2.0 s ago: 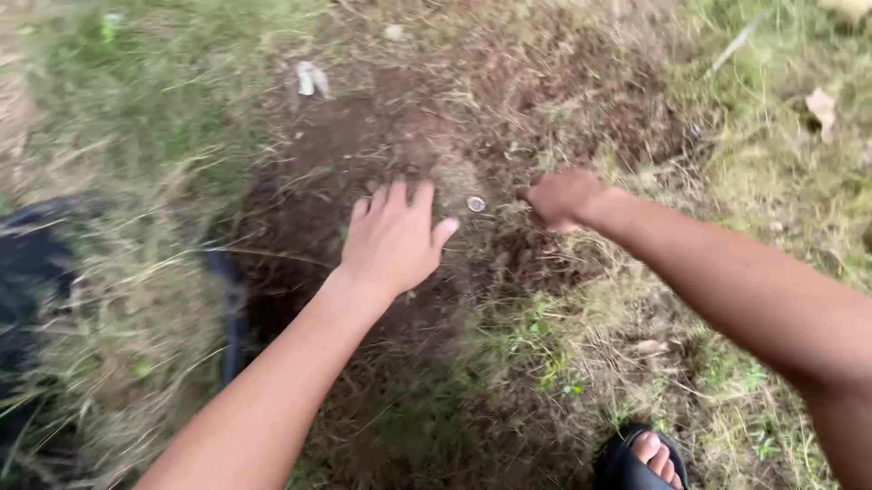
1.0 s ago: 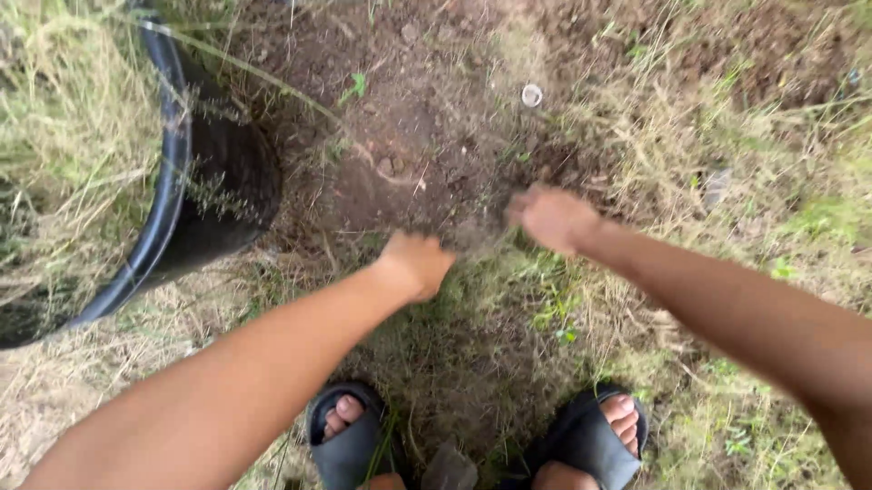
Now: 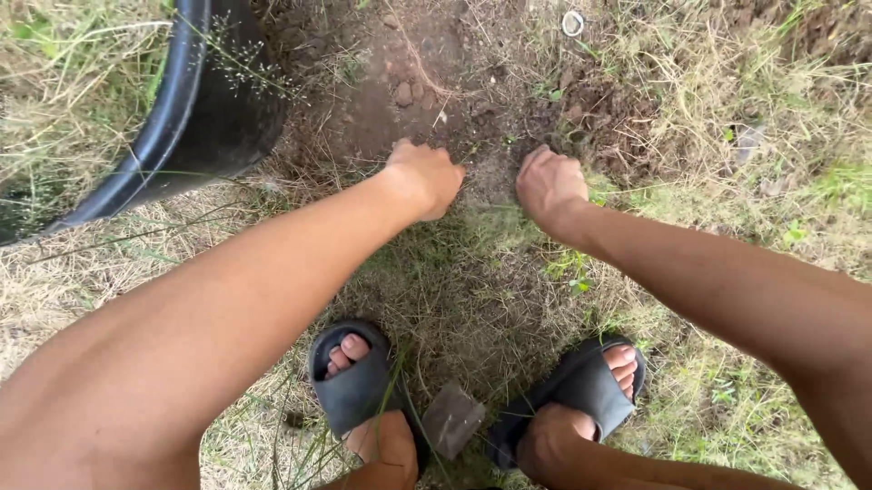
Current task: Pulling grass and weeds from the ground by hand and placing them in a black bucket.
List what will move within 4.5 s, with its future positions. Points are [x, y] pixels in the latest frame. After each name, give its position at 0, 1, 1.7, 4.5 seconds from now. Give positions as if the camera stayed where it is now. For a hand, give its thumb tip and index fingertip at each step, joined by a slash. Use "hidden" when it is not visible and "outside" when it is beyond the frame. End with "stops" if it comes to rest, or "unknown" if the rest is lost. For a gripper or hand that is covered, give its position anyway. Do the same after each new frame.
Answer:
left hand: [429, 200]/[456, 174] [431, 174]/[443, 158] [451, 178]/[469, 151] [479, 142]/[463, 99]
right hand: [552, 178]/[551, 157] [512, 180]/[511, 173] [519, 189]/[517, 179] unknown

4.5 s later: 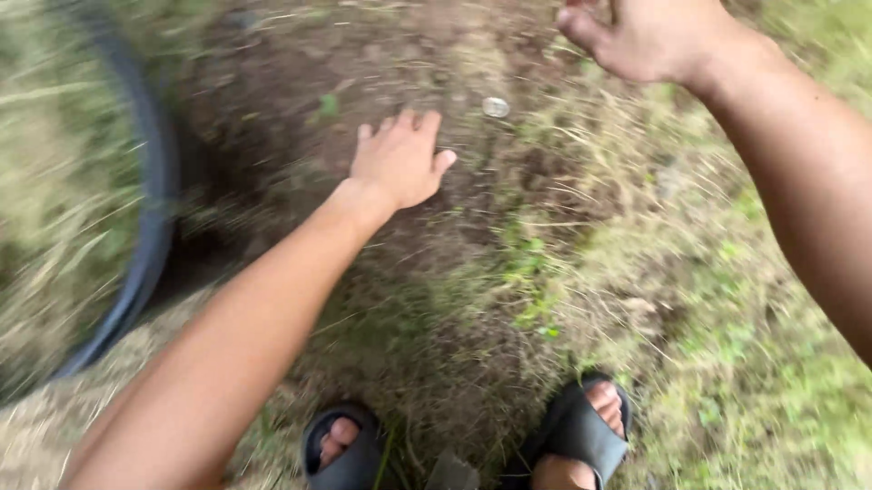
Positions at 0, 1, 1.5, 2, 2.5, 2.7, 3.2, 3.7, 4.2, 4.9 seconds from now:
clump of grass with soil: hidden [521, 231] [522, 233] [456, 225] [426, 257] [428, 258] [458, 251] [509, 183] [508, 197] [114, 129]
left hand: [447, 157]/[431, 117] [428, 301]/[455, 276] [424, 308]/[447, 289] [432, 260]/[423, 236] [442, 286]/[448, 272] [435, 291]/[443, 281] [395, 284]/[391, 260] [385, 270]/[376, 234] [325, 291]/[315, 242] [138, 398]/[113, 347]

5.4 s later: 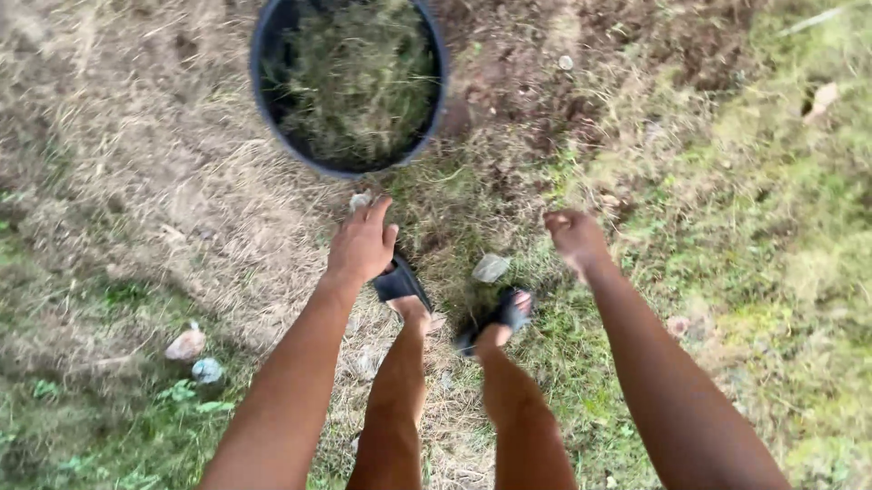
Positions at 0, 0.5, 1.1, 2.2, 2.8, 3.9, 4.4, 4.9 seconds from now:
tuft of dry grass: hidden hidden [444, 201] [443, 197] [476, 203] [480, 127] [415, 156] hidden
left hand: [393, 228]/[385, 197] [423, 237]/[419, 212] [416, 202]/[427, 188] [394, 215]/[406, 200] [400, 207]/[411, 190] [426, 225]/[418, 199] [399, 229]/[387, 231] [438, 229]/[434, 223]
right hand: [547, 216]/[543, 214] [515, 245]/[512, 244] [436, 237]/[419, 216] [454, 202]/[458, 205] [488, 212]/[488, 214] [475, 139]/[491, 140] [408, 162]/[409, 146] [513, 185]/[512, 170]

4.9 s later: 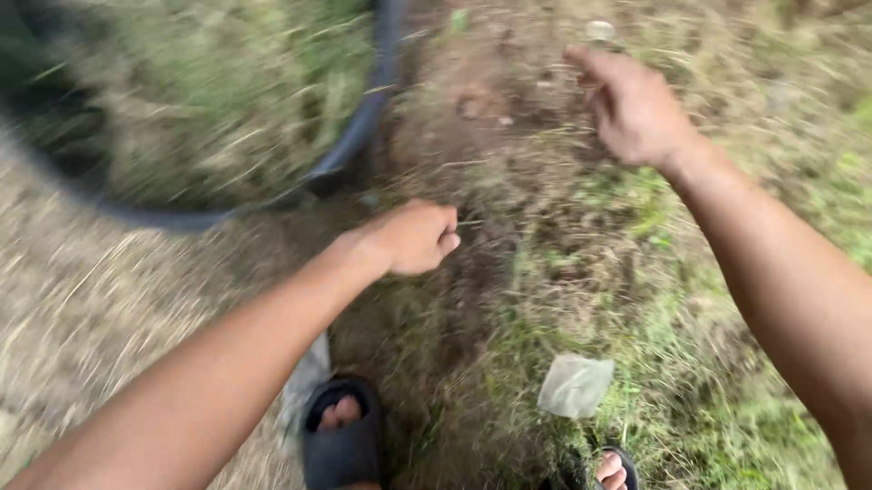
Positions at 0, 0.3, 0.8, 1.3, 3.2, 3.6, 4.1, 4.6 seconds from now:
handful of grass and weeds: hidden [739, 172] [739, 172] [714, 178] hidden hidden hidden hidden
bunch of long grass stems: hidden hidden hidden hidden hidden hidden [527, 298] [520, 328]
left hand: [457, 245]/[447, 238] [503, 243]/[500, 243] [500, 259]/[500, 257] [492, 260]/[489, 263] [231, 133]/[232, 138] [446, 216]/[439, 199] [482, 245]/[489, 224] [485, 276]/[494, 257]
right hand: [588, 94]/[575, 67] [611, 254]/[597, 253] [609, 229]/[605, 176] [605, 201]/[620, 213] [369, 49]/[366, 28] [486, 141]/[494, 131] [569, 264]/[543, 237] [517, 324]/[540, 301]

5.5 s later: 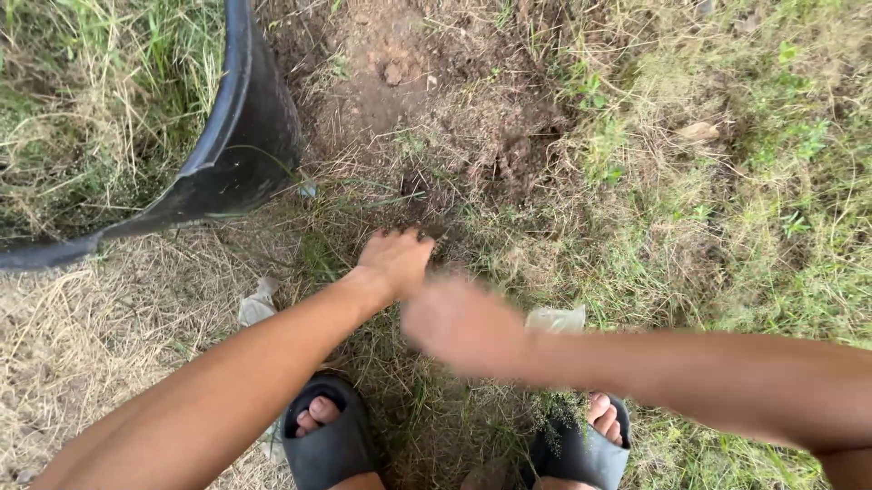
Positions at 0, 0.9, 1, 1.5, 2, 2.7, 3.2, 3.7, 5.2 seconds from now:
bunch of long grass stems: hidden [503, 242] [506, 237] [493, 244] [547, 234] [578, 94] hidden hidden hidden
left hand: [415, 265]/[428, 242] [397, 274]/[415, 250] [398, 274]/[415, 251] [400, 282]/[413, 257] [413, 262]/[418, 238] [395, 214]/[383, 187] [309, 218]/[296, 192] [271, 220]/[263, 189] [373, 239]/[370, 224]
right hand: [445, 329]/[437, 327] [500, 276]/[512, 259] [500, 272]/[518, 260] [509, 267]/[532, 262] [561, 219]/[573, 226] [594, 85]/[597, 99] unknown

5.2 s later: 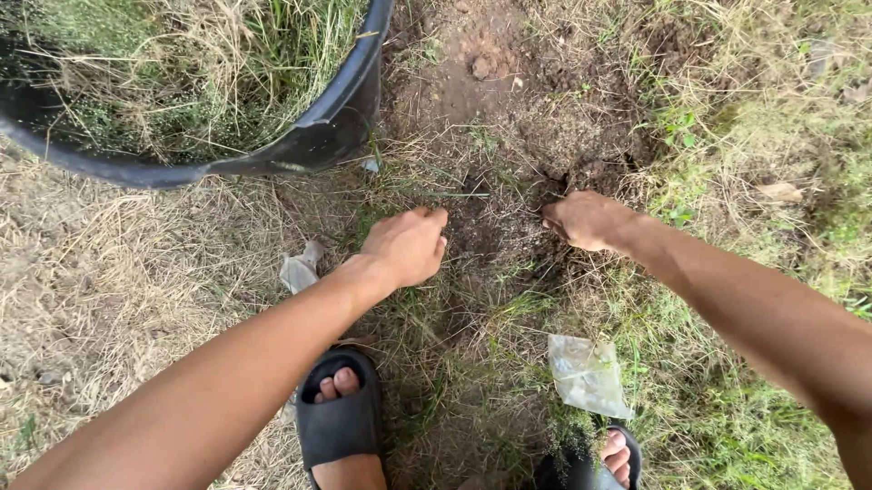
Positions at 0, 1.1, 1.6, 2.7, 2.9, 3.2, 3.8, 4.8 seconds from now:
small tuft of grass with roots: [548, 220] [676, 151] outside hidden hidden hidden hidden hidden
small pinch of weeds: hidden hidden hidden hidden hidden [474, 149] [491, 113] [563, 64]
left hand: [439, 241]/[437, 224] [464, 215]/[462, 198] [402, 165]/[396, 149] [437, 235]/[433, 237] [437, 197]/[434, 191] [407, 189]/[405, 170] [398, 195]/[393, 162] [408, 176]/[406, 169]
right hand: [557, 224]/[561, 229] [700, 150]/[706, 161] outside [497, 72]/[494, 66] [496, 147]/[497, 130] [470, 214]/[427, 193] [485, 129]/[501, 118] [565, 63]/[569, 67]

